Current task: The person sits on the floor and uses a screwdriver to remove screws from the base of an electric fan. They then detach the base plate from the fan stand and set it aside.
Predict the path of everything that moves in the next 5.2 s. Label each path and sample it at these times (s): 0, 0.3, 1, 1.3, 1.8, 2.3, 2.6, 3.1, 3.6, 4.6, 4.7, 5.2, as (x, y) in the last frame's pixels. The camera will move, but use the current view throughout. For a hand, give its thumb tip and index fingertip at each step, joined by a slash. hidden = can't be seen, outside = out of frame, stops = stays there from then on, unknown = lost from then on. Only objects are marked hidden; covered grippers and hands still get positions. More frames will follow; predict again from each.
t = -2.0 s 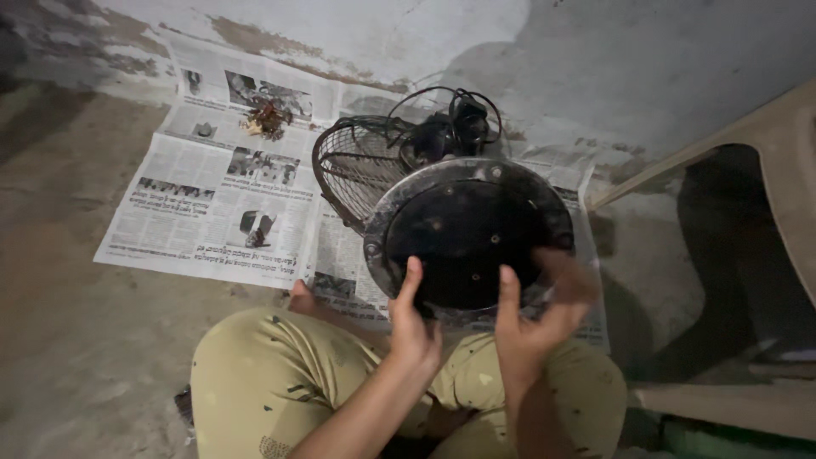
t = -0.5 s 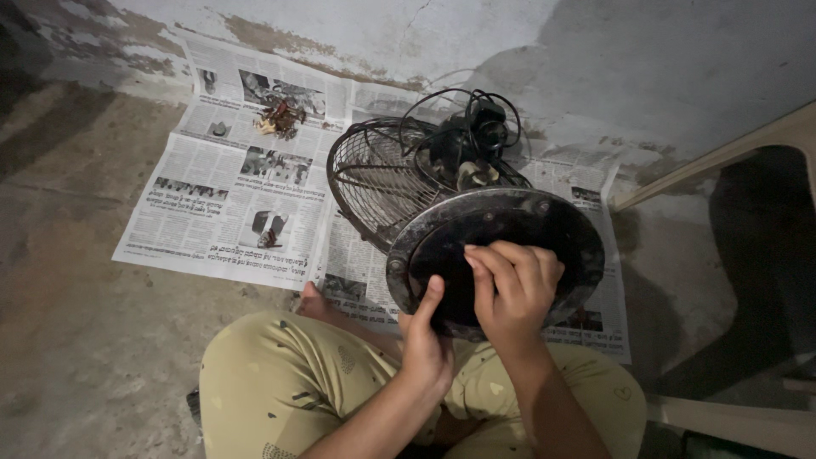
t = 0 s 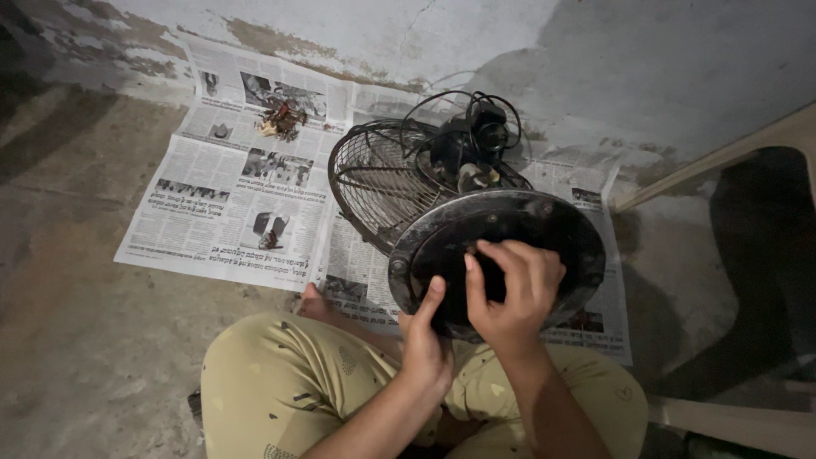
right hand: (471, 257)/(480, 249) (467, 258)/(476, 251) (466, 257)/(474, 260) (471, 257)/(486, 264) (467, 254)/(481, 251) (471, 260)/(473, 252) (471, 255)/(474, 254) (476, 256)/(487, 247) (470, 258)/(479, 252) (471, 258)/(478, 259) (472, 259)/(477, 259) (470, 260)/(480, 267)

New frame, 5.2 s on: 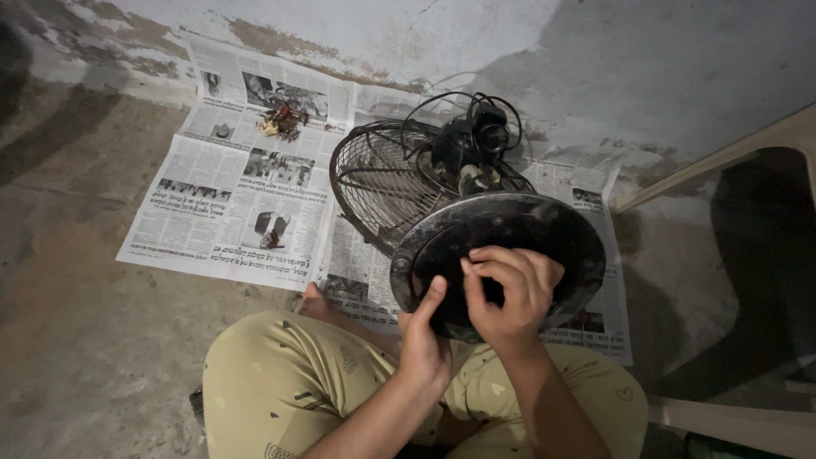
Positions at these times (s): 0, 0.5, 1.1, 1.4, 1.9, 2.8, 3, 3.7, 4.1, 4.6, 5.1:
left hand: (437, 279)/(436, 265) (438, 278)/(439, 266) (441, 278)/(443, 265) (439, 279)/(441, 267) (438, 279)/(439, 267) (441, 278)/(440, 267) (441, 278)/(441, 260) (440, 278)/(442, 265) (440, 279)/(435, 264) (441, 279)/(441, 264) (457, 306)/(444, 271)
right hand: (470, 260)/(480, 267) (476, 260)/(478, 263) (474, 254)/(479, 249) (477, 257)/(474, 250) (474, 256)/(482, 261) (475, 257)/(479, 260) (476, 255)/(489, 244) (479, 256)/(483, 250) (479, 255)/(482, 251) (476, 253)/(481, 243) (480, 260)/(468, 249)

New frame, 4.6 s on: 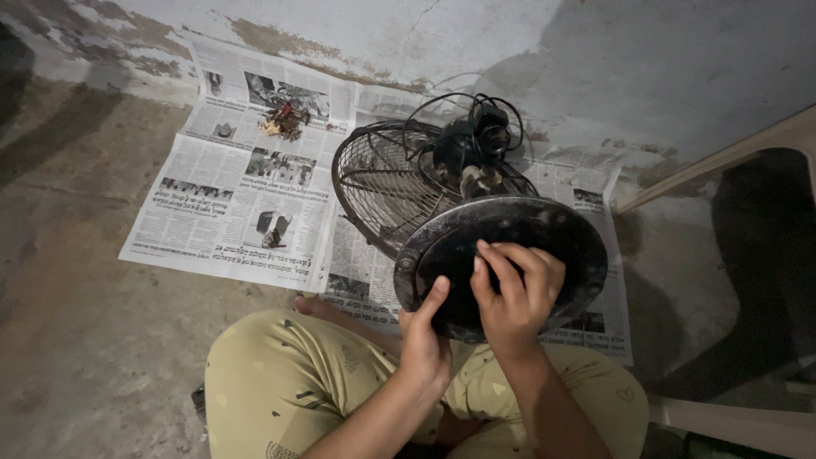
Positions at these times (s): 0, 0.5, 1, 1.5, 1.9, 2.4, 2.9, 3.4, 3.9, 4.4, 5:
left hand: (442, 280)/(442, 265) (458, 307)/(445, 272) (463, 299)/(449, 270) (463, 300)/(448, 275) (461, 300)/(448, 273) (460, 300)/(450, 274) (462, 300)/(451, 277) (462, 303)/(451, 278) (470, 316)/(464, 292) (488, 338)/(478, 310) (494, 344)/(484, 318)
right hand: (477, 254)/(482, 244) (481, 262)/(469, 250) (471, 264)/(471, 255) (472, 261)/(471, 257) (476, 267)/(464, 260) (475, 267)/(468, 269) (471, 268)/(466, 270) (473, 263)/(481, 259) (482, 275)/(487, 278) (514, 307)/(521, 312) (525, 318)/(536, 321)

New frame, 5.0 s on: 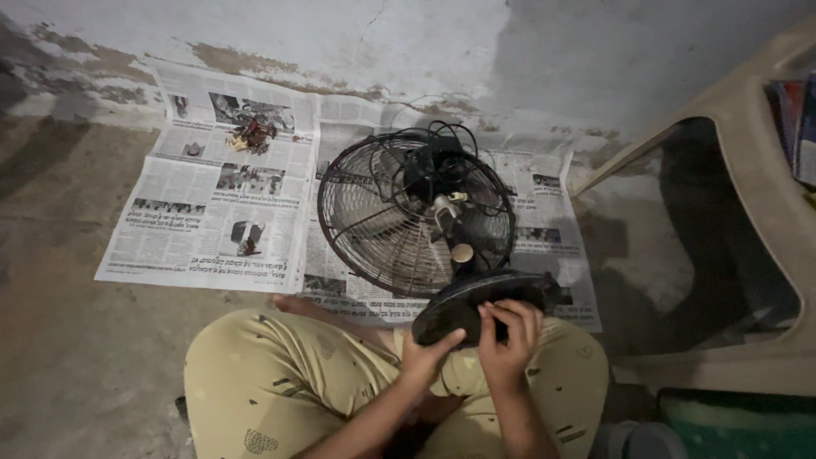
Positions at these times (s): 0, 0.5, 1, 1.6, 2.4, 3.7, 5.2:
left hand: (462, 331)/(454, 310) (461, 340)/(448, 296) stops

